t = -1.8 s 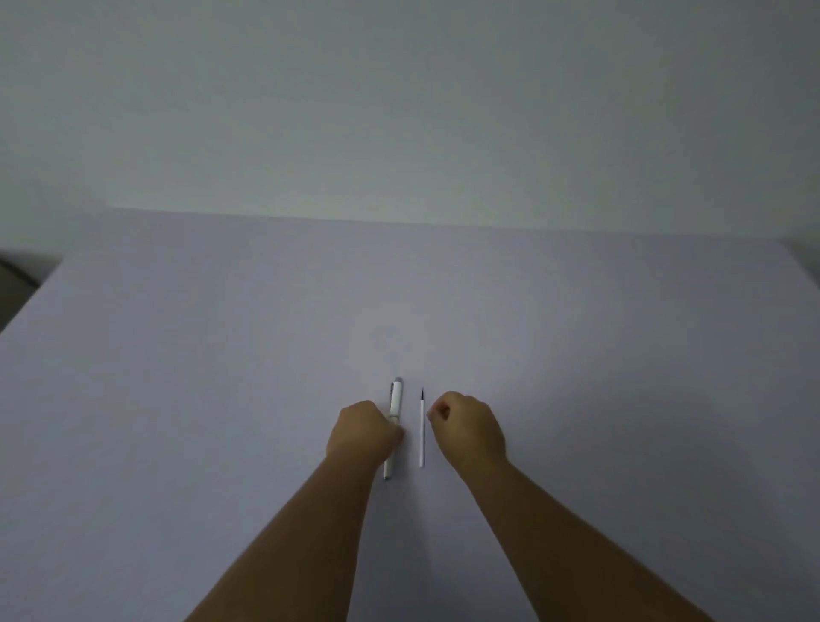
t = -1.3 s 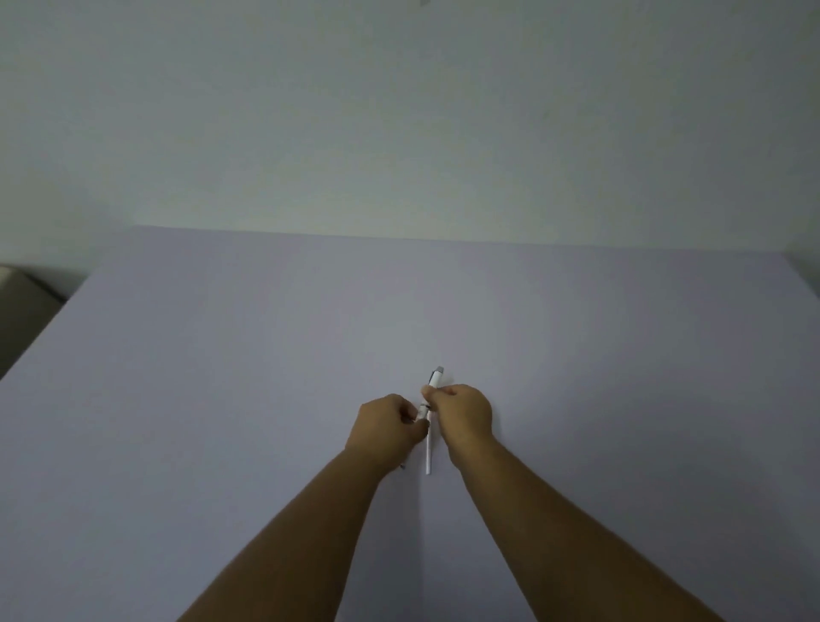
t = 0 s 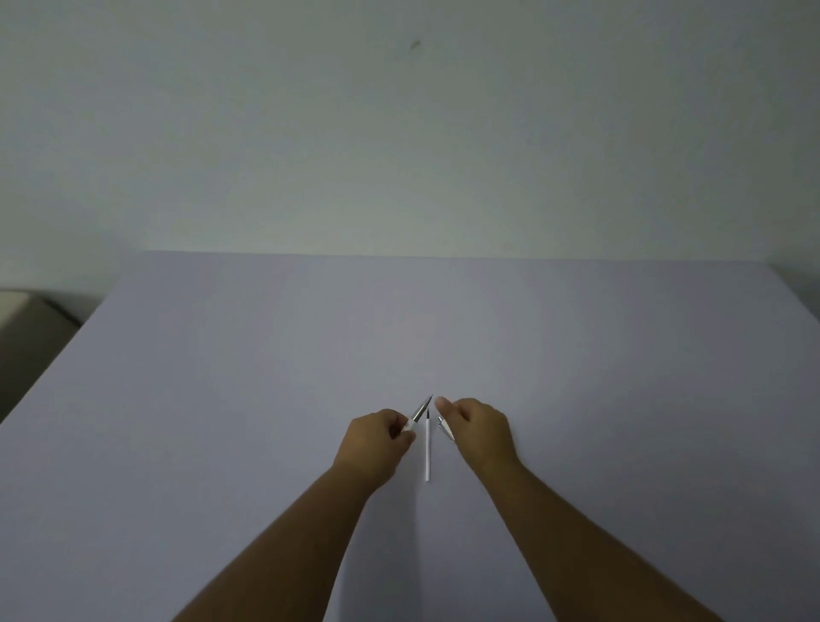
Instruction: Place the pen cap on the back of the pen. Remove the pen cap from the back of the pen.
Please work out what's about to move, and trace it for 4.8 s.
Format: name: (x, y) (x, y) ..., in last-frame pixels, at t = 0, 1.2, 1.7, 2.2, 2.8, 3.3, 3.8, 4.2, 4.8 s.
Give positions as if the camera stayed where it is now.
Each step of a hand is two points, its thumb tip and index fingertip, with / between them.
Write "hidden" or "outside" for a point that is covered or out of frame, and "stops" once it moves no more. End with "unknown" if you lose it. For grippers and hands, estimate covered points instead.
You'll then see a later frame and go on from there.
white pen barrel: (407, 427) (417, 424) (415, 422) (414, 418) (413, 416) (412, 415) (415, 419) (413, 445) (422, 447)
silver pen tip section: (422, 409) (428, 409) (433, 402) (431, 399) (430, 397) (429, 395) (450, 366) (478, 409) (473, 430)
black and yellow ink refill: hidden hidden hidden hidden hidden hidden (431, 399) (431, 432) (435, 430)
left hand: (409, 423)/(407, 426) (415, 416)/(418, 424) (412, 414)/(415, 420) (410, 413)/(412, 420) (409, 410)/(412, 419) (411, 410)/(414, 416) (417, 418)/(428, 406) (415, 448)/(427, 441) (423, 449)/(433, 440)
right hand: (437, 399)/(448, 427) (426, 395)/(428, 408) (426, 396)/(426, 394) (430, 399)/(426, 396) (431, 389)/(426, 392) (424, 391)/(421, 390) (454, 357)/(459, 353) (480, 408)/(478, 402) (479, 432)/(475, 441)

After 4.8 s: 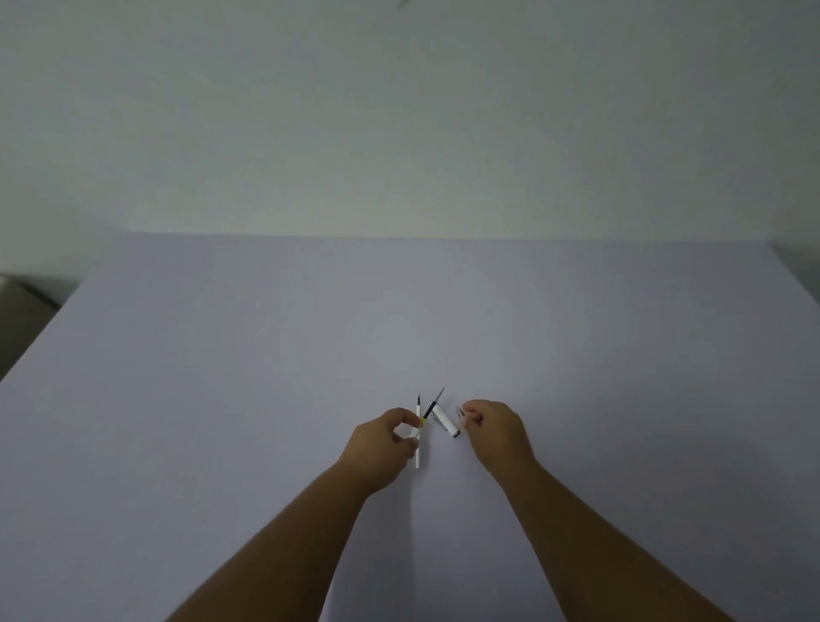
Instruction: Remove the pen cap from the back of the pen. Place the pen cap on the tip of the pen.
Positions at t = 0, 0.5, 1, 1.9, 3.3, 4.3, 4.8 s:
white pen barrel: (411, 435) (420, 429) (400, 433) (376, 435) (396, 432) stops
silver pen tip section: (465, 415) (472, 418) (472, 418) (472, 418) hidden (437, 377) (423, 394)
white ink refill: (418, 432) (418, 432) (418, 432) (416, 421) (414, 413) (409, 415) (406, 420)
black and yellow ink refill: (424, 418) (467, 385) (497, 424) (497, 429) (497, 429) hidden hidden
left hand: (413, 437)/(423, 427) (421, 433)/(428, 419) (400, 439)/(400, 416) (381, 443)/(376, 436) (403, 439)/(398, 430) (400, 438)/(414, 415) (401, 438)/(410, 413)
right hand: (471, 419)/(467, 427) (471, 375)/(464, 380) (490, 412)/(495, 413) (424, 427)/(424, 424) (422, 393)/(420, 401) (443, 365)/(440, 369) (427, 383)/(424, 386)

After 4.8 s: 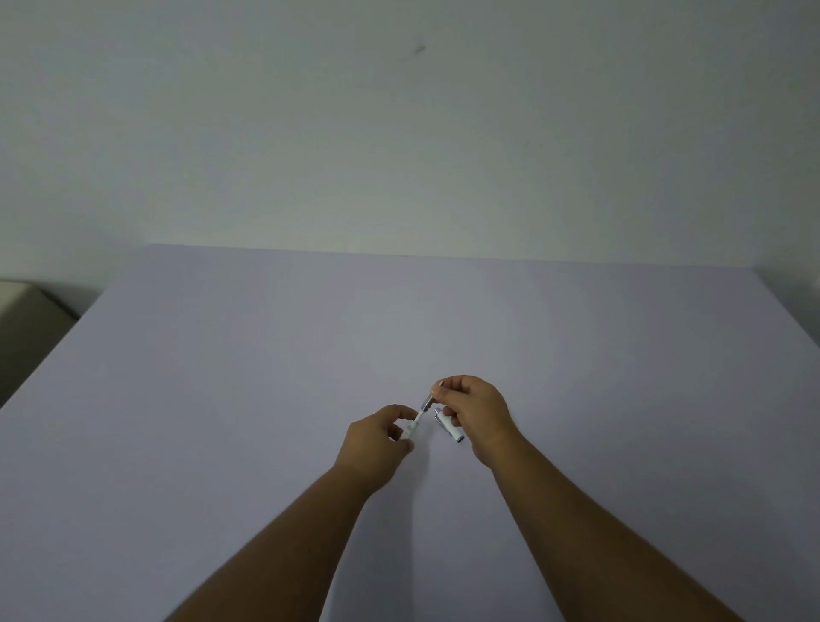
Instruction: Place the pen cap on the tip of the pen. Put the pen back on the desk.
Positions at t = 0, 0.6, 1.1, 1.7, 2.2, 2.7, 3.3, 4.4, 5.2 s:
white pen barrel: (406, 435) (408, 427) (410, 424) (414, 421) (418, 422) (413, 418) (414, 426) (408, 438) (411, 435)
white pen cap: (450, 427) (450, 427) (450, 427) (450, 427) (450, 427) (450, 427) (450, 427) (434, 373) (425, 393)
left hand: (410, 439)/(418, 415) (412, 432)/(411, 424) (413, 431)/(410, 423) (415, 424)/(412, 417) (418, 425)/(415, 418) (415, 425)/(412, 417) (416, 430)/(413, 425) (420, 440)/(410, 432) (423, 430)/(413, 426)
right hand: (435, 387)/(432, 390) (418, 389)/(419, 399) (419, 392)/(423, 402) (419, 382)/(431, 402) (418, 389)/(431, 409) (420, 390)/(421, 394) (418, 392)/(423, 401) (431, 367)/(429, 370) (416, 391)/(418, 393)

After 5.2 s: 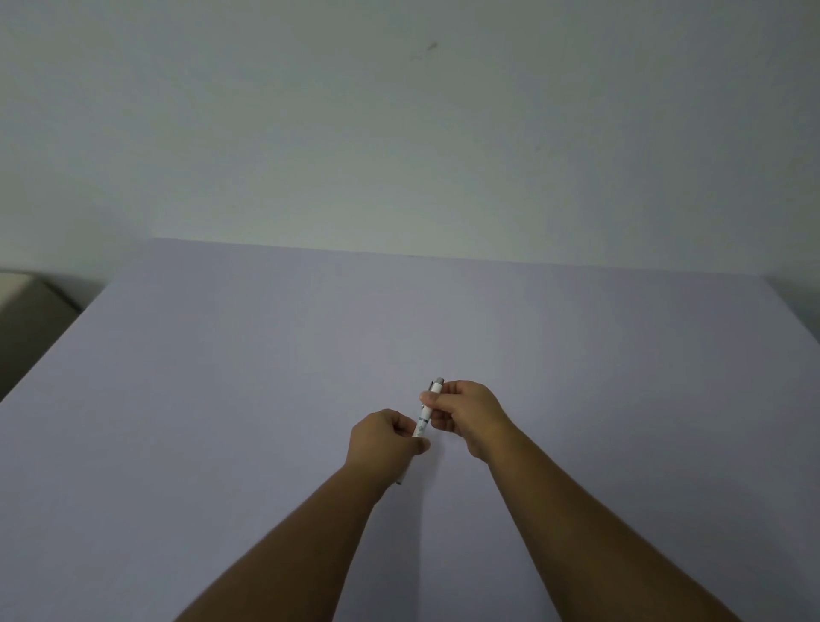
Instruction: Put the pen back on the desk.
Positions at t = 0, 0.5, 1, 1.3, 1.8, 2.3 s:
white pen barrel: (415, 441) (425, 450) (430, 457) stops
white pen cap: (430, 399) (429, 409) (430, 415) stops
black and yellow ink refill: hidden (502, 433) (461, 445) stops
left hand: (427, 436)/(417, 431) (436, 445)/(425, 439) (441, 450)/(428, 445) (442, 451)/(427, 448) stops
right hand: (421, 396)/(423, 398) (502, 435)/(511, 433) (467, 447)/(465, 442) (461, 446)/(461, 444) (455, 444)/(459, 446) (454, 445)/(460, 447)

